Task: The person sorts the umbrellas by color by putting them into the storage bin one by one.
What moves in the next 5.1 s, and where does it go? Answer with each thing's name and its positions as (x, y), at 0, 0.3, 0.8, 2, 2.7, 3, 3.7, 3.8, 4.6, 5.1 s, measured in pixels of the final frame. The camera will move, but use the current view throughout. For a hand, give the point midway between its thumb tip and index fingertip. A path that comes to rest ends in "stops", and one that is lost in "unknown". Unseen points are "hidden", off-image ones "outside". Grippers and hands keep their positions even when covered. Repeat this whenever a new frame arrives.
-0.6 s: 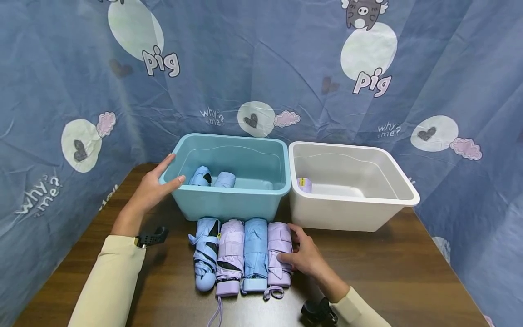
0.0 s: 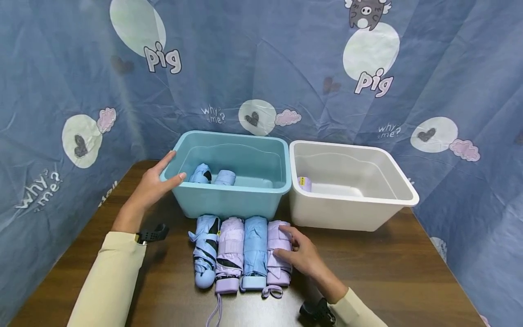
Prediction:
lilac folded umbrella: (279, 253) (279, 252) (280, 253) (309, 251) (331, 242) (344, 223) (350, 174) (348, 170) (339, 162) (337, 169)
right hand: (270, 238) (270, 237) (271, 236) (299, 234) (322, 223) (336, 205) (345, 157) (343, 154) (335, 150) (330, 157)

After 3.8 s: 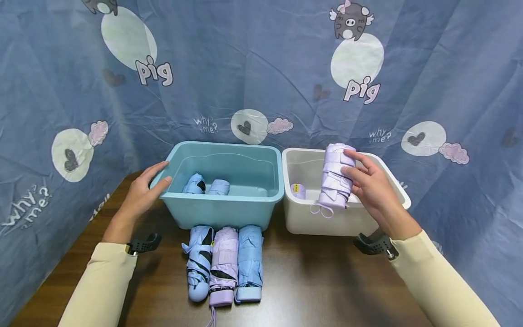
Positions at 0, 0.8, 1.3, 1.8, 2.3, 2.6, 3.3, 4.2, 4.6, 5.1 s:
lilac folded umbrella: (337, 175) (329, 168) (328, 175) (329, 182) (328, 184) (325, 186) (313, 196) stops
right hand: (333, 159) (326, 155) (322, 163) (320, 172) (319, 177) (320, 176) (318, 170) (295, 174) (273, 196) (254, 233)

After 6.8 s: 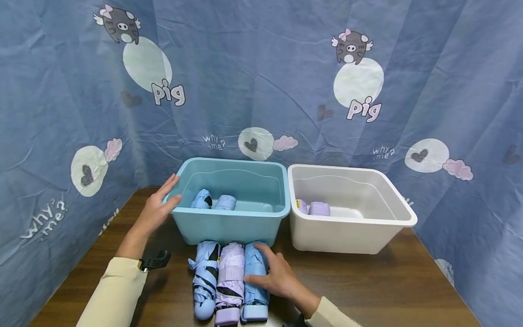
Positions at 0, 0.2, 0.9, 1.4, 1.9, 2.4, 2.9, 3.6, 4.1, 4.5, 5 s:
light blue folded umbrella: (256, 281) (256, 280) (262, 279) (267, 280) (275, 279) (277, 262) (271, 225) (252, 186) (245, 179) (247, 179) (250, 185)
right hand: (241, 260) (242, 259) (251, 257) (258, 255) (265, 254) (268, 233) (263, 201) (248, 167) (243, 161) (245, 163) (243, 172)

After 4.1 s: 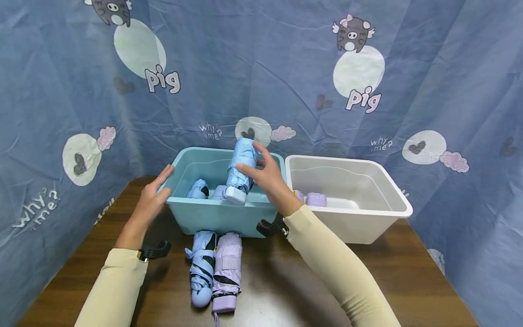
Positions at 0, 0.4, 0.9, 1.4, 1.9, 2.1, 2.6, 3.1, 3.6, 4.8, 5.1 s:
light blue folded umbrella: (241, 171) (243, 171) (247, 177) (251, 185) (240, 194) stops
right hand: (240, 153) (241, 154) (240, 163) (243, 174) (242, 174) (241, 173) (238, 165) (236, 170) (237, 188) (229, 240) (225, 247)

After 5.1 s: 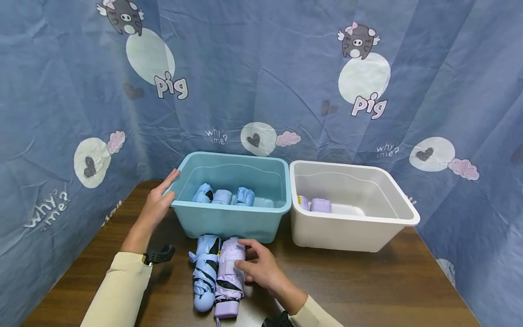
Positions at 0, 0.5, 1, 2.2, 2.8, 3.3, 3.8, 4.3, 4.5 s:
lilac and black folded umbrella: (230, 276) (230, 276) (230, 277) (240, 275) (260, 282) (292, 291) (328, 268) (353, 215) (358, 197)
right hand: (229, 251) (223, 253) (220, 256) (233, 252) (252, 257) (283, 264) (319, 240) (347, 191) (352, 177)

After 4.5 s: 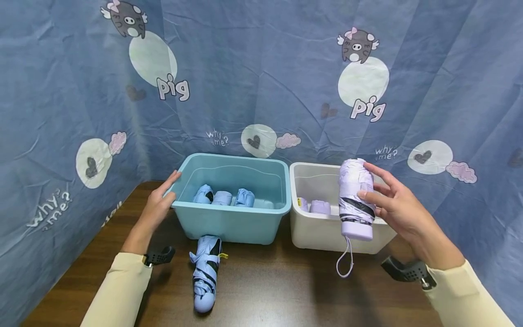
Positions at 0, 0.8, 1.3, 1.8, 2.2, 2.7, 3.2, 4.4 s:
lilac and black folded umbrella: (357, 198) (358, 185) (354, 197) (357, 201) (341, 208) stops
right hand: (351, 178) (357, 171) (349, 184) (348, 193) (347, 188) (350, 184) (340, 178) (248, 219)

